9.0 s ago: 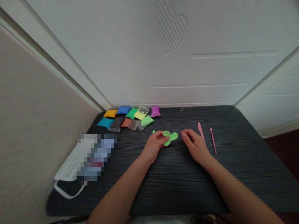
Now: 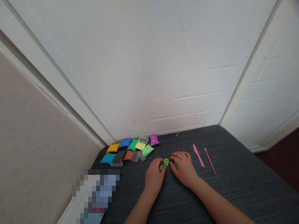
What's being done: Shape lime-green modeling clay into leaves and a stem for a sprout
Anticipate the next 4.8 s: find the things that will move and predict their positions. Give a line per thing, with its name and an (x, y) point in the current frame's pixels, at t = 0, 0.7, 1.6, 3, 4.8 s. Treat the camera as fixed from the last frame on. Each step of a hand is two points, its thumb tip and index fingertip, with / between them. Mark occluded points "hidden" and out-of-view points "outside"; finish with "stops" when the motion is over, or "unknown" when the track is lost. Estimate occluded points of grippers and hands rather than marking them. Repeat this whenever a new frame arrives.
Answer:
lime-green clay leaf pair: (165, 163) (166, 165) (168, 165) (170, 166) (167, 144)
left hand: (163, 165)/(164, 162) (166, 165)/(163, 160) (168, 168)/(165, 161) (169, 170)/(167, 162) (163, 147)/(162, 141)
right hand: (171, 162)/(169, 159) (171, 165)/(169, 166) (171, 169)/(170, 166) (171, 169)/(170, 167) (174, 146)/(172, 145)

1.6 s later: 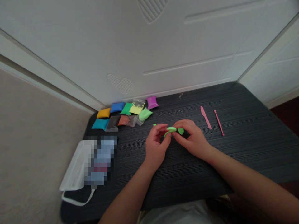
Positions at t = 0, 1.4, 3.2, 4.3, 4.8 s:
lime-green clay leaf pair: (171, 130) (173, 130) (178, 101) (168, 97) (176, 103)
left hand: (171, 134)/(167, 126) (172, 136)/(169, 127) (168, 106)/(167, 95) (144, 102)/(145, 100) (155, 106)/(151, 108)
right hand: (175, 134)/(173, 131) (175, 134)/(173, 132) (191, 104)/(189, 102) (189, 100)/(183, 87) unknown

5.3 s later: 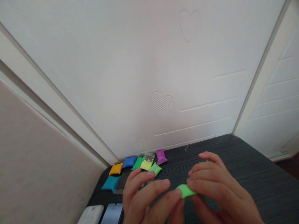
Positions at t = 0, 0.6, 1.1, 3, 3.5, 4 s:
lime-green clay leaf pair: (185, 191) (186, 196) (188, 197) outside (176, 186) (181, 176)
left hand: (172, 193)/(173, 195) (173, 196)/(180, 202) (177, 197)/(182, 203) unknown
right hand: (193, 189)/(188, 191) (196, 194)/(190, 198) (197, 193)/(190, 195) outside (199, 204)/(188, 185) (187, 181)/(183, 178)

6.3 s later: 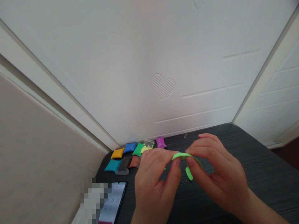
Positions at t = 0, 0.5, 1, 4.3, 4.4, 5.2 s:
lime-green clay leaf pair: (184, 156) (184, 155) (182, 154) (187, 189) (189, 177) (178, 156)
right hand: (191, 162)/(187, 159) (190, 162)/(188, 159) (190, 158)/(187, 157) (197, 188)/(195, 187) (197, 175)/(198, 174) (189, 163)/(187, 148)

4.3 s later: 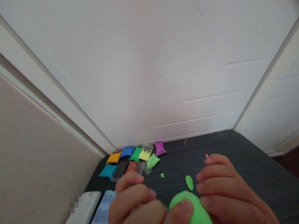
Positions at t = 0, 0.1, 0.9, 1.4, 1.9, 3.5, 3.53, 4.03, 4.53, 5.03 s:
lime-green clay leaf pair: (192, 208) (194, 194) (181, 167) (184, 180) (182, 179) (193, 198) (188, 189) (173, 160) (176, 169) (175, 170)
right hand: (202, 208)/(201, 207) (202, 191)/(204, 191) (191, 175)/(190, 159) (195, 182)/(192, 180) (193, 181)/(190, 172) (203, 193)/(205, 190) (200, 188)/(203, 179) (199, 172)/(193, 165) (189, 179)/(188, 178) (191, 174)/(186, 171)

